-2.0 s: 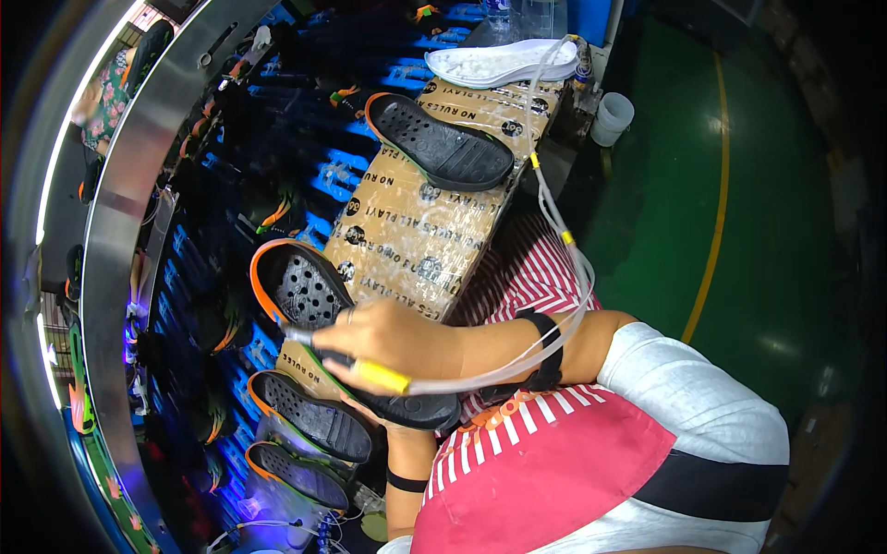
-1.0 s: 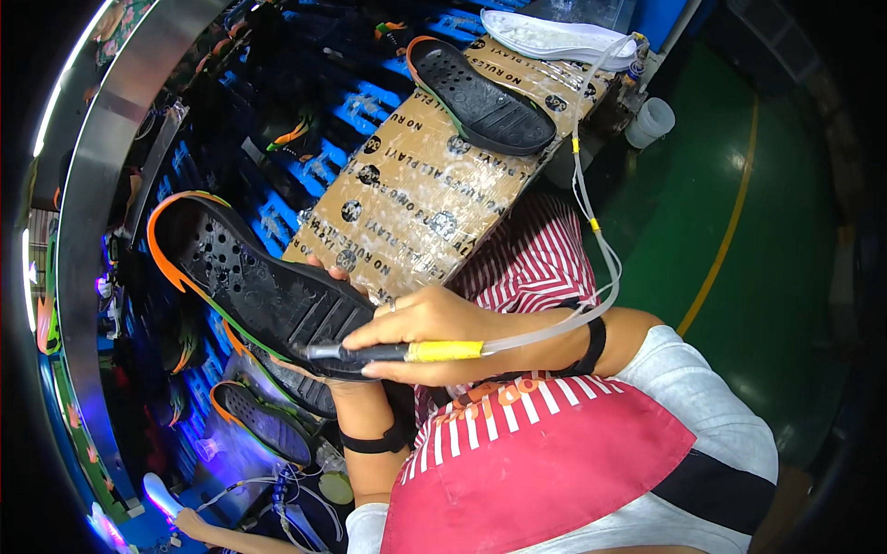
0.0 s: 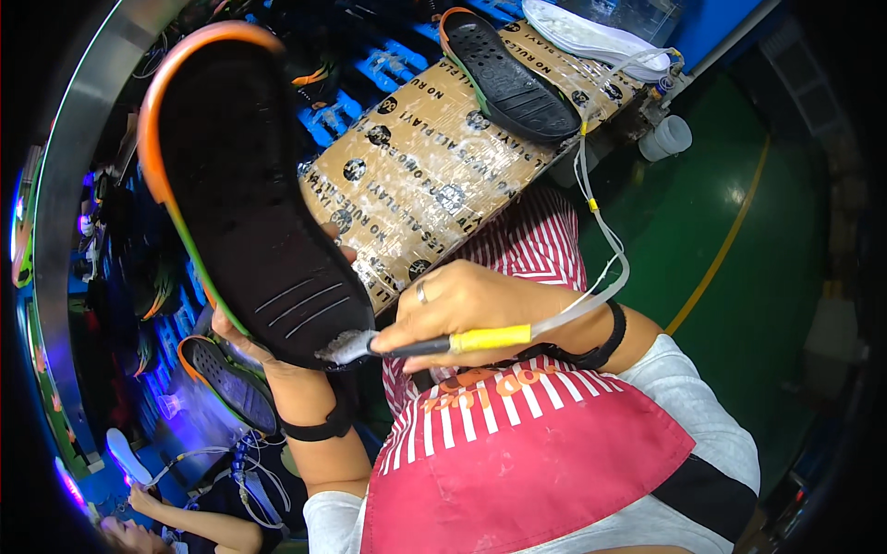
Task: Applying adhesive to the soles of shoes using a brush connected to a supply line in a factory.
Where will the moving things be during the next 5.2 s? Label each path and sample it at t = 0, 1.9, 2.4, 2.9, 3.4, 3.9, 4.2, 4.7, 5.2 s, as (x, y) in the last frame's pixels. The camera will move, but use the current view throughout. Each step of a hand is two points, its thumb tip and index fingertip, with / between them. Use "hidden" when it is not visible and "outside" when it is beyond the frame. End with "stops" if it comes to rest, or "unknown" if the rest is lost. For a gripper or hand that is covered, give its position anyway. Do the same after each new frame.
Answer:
glue brush with yellow-taped handle: (423, 346) (466, 235) (482, 189) (529, 131) (496, 141) (492, 141) (497, 144) stops
black sole with orange and green trim: (249, 208) (397, 289) (388, 278) (343, 260) (325, 296) (347, 292) (347, 286) (277, 315) (251, 326)
left hand: (214, 310)/(276, 214) (333, 292)/(385, 275) (320, 287)/(377, 269) (321, 300)/(354, 257) (329, 327)/(344, 291) (321, 341)/(357, 306) (311, 332)/(365, 291) (267, 362)/(287, 316) (248, 369)/(261, 322)
right hand: (413, 366)/(382, 350) (441, 261)/(431, 249) (454, 202)/(454, 187) (521, 137)/(507, 121) (513, 137)/(493, 133) stops

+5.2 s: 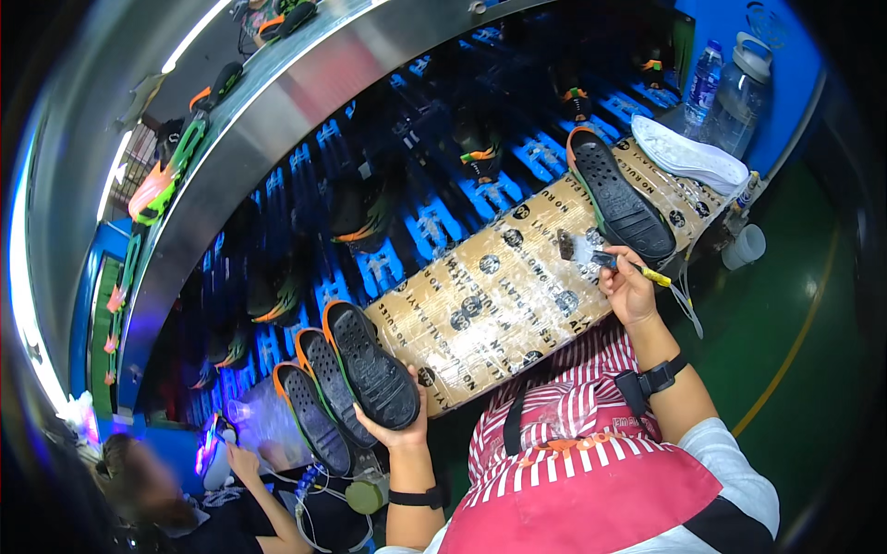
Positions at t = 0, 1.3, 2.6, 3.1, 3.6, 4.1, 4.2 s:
glue brush with yellow-taped handle: (608, 260) (595, 263) (599, 263) (604, 255) (615, 270) (524, 326) (519, 325)
black sole with orange and green trim: (370, 364) (232, 45) hidden hidden hidden hidden hidden
black sole with orange and green trim: hidden hidden (316, 235) (486, 353) (505, 345) (486, 338) (487, 338)
left hand: (355, 398)/(380, 364) (183, 127)/(244, 81) (288, 412)/(271, 414) (463, 425)/(450, 408) (474, 370)/(518, 361) (476, 366)/(507, 344) (479, 370)/(509, 348)
right hand: (621, 257)/(610, 251) (606, 260)/(596, 255) (605, 259)/(595, 253) (613, 251)/(602, 242) (620, 275)/(612, 257) (519, 335)/(523, 315) (513, 329)/(517, 308)

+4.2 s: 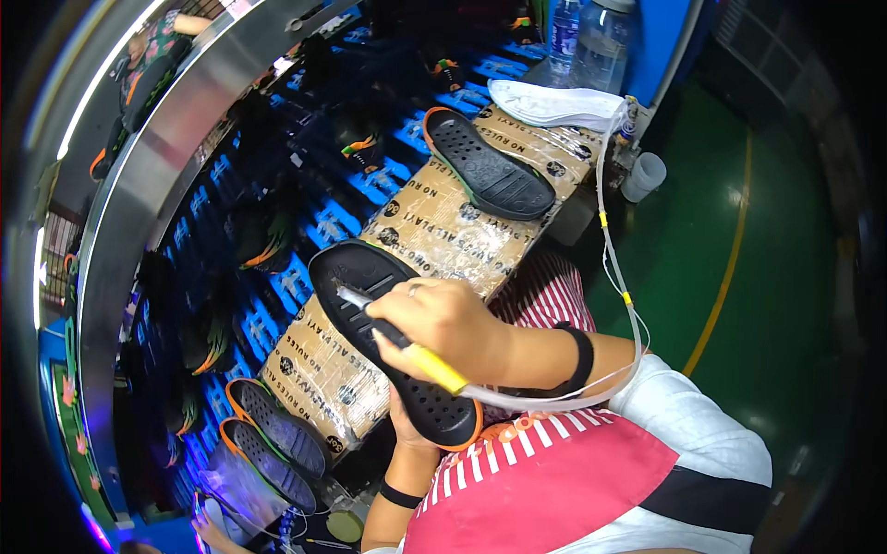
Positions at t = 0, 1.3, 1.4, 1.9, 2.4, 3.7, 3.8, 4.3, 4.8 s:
glue brush with yellow-taped handle: (388, 330) (408, 423) (414, 412) (422, 409) (435, 409) (455, 401) (446, 397) (467, 383) (458, 317)
black sole with orange and green trim: (388, 343) (309, 332) (304, 336) (280, 338) (263, 338) (417, 312) (425, 314) (374, 307) (349, 346)
left hand: (388, 378)/(415, 348) (331, 367)/(357, 326) (315, 375)/(344, 328) (296, 382)/(328, 331) (288, 394)/(324, 333) (366, 346)/(388, 333) (370, 345)/(390, 332) (348, 342)/(373, 332) (318, 389)/(347, 347)
right hand: (386, 334)/(379, 313) (401, 423)/(383, 410) (408, 435)/(384, 420) (419, 429)/(394, 413) (432, 433)/(404, 418) (452, 418)/(426, 410) (439, 411)/(414, 403) (468, 407)/(445, 395) (457, 335)/(440, 310)

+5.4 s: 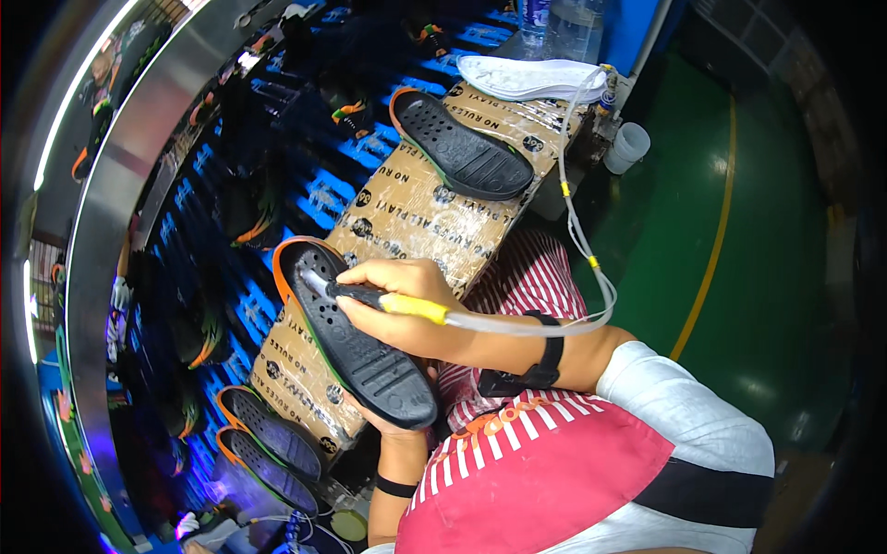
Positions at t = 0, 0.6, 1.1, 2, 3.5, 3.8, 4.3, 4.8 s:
glue brush with yellow-taped handle: (363, 295) (358, 290) (347, 329) (372, 372) (440, 408) (441, 410) (458, 413) (457, 407)
black sole with orange and green trim: (352, 337) (359, 338) (354, 335) (296, 316) (309, 291) (384, 300) (419, 334) (407, 336)
left hand: (332, 388)/(372, 337) (372, 383)/(379, 352) (371, 384)/(373, 355) (306, 395)/(342, 328) (264, 391)/(293, 323) (306, 359)/(337, 318) (346, 339)/(377, 332) (337, 344)/(368, 338)
right hand: (348, 304)/(345, 282) (347, 298)/(344, 271) (340, 336)/(334, 313) (366, 391)/(350, 372) (439, 409)/(411, 415) (443, 409)/(413, 414) (470, 412)/(444, 419) (467, 409)/(440, 411)

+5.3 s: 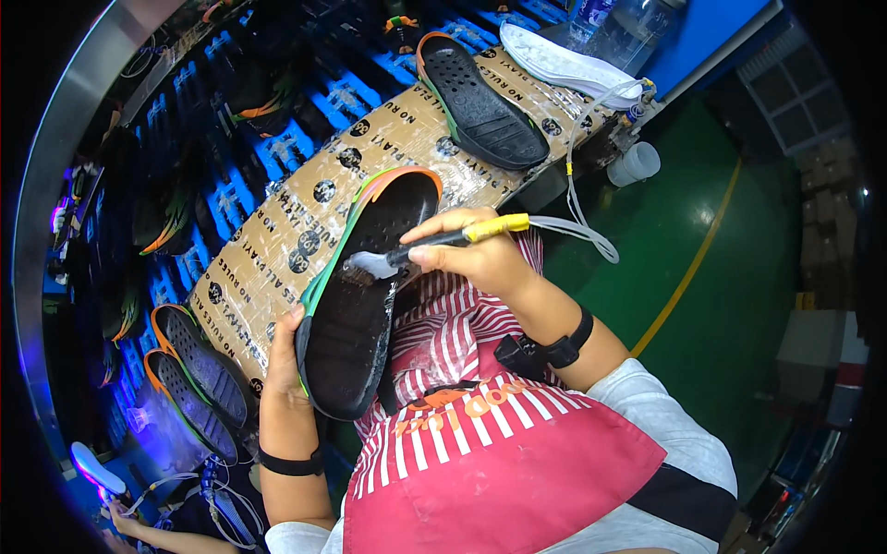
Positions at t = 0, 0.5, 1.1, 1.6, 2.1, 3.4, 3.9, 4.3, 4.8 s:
glue brush with yellow-taped handle: (430, 245) (419, 241) (454, 155) (451, 165) (443, 170) (441, 173) (447, 175) (439, 178) (437, 178)
black sole with orange and green trim: (360, 291) (290, 271) (253, 298) (253, 298) (253, 298) (276, 283) (281, 276) (252, 282) (122, 229)
left hand: (298, 305)/(338, 292) (248, 311)/(280, 276) unknown
right hand: (416, 255)/(408, 244) (401, 262)/(391, 228) (454, 150)/(444, 143) (458, 161)/(447, 155) (452, 168)/(440, 160) (448, 171)/(439, 163) (447, 173)/(438, 164) (433, 176)/(424, 166) (434, 177)/(423, 168)

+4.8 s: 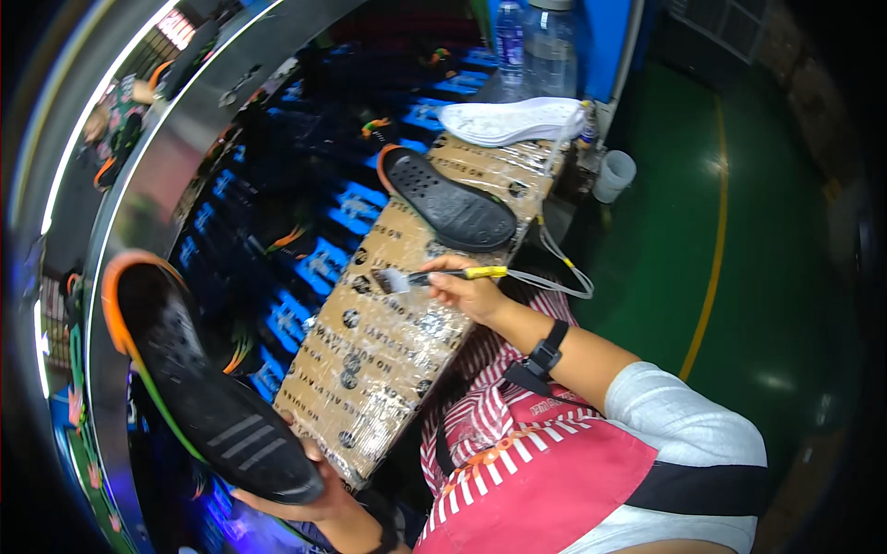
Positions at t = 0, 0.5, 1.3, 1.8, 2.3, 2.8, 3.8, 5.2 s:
black sole with orange and green trim: (205, 388) (74, 277) (145, 171) hidden hidden hidden hidden hidden
black sole with orange and green trim: hidden hidden hidden hidden (72, 354) (81, 346) (320, 425) (340, 403)
black sole with orange and green trim: (286, 476) (286, 476) (286, 476) (286, 476) (286, 476) (286, 476) (286, 476) (155, 511)
left hand: (235, 492)/(236, 424) (61, 340)/(78, 305) outside outside/(494, 454) (86, 372)/(64, 375) (82, 394)/(71, 397) (342, 497)/(325, 503) outside
right hand: (431, 278)/(421, 272) (426, 279)/(416, 273) (428, 279)/(416, 274) (443, 275)/(431, 269) (439, 272)/(428, 266) (442, 269)/(433, 263) stops

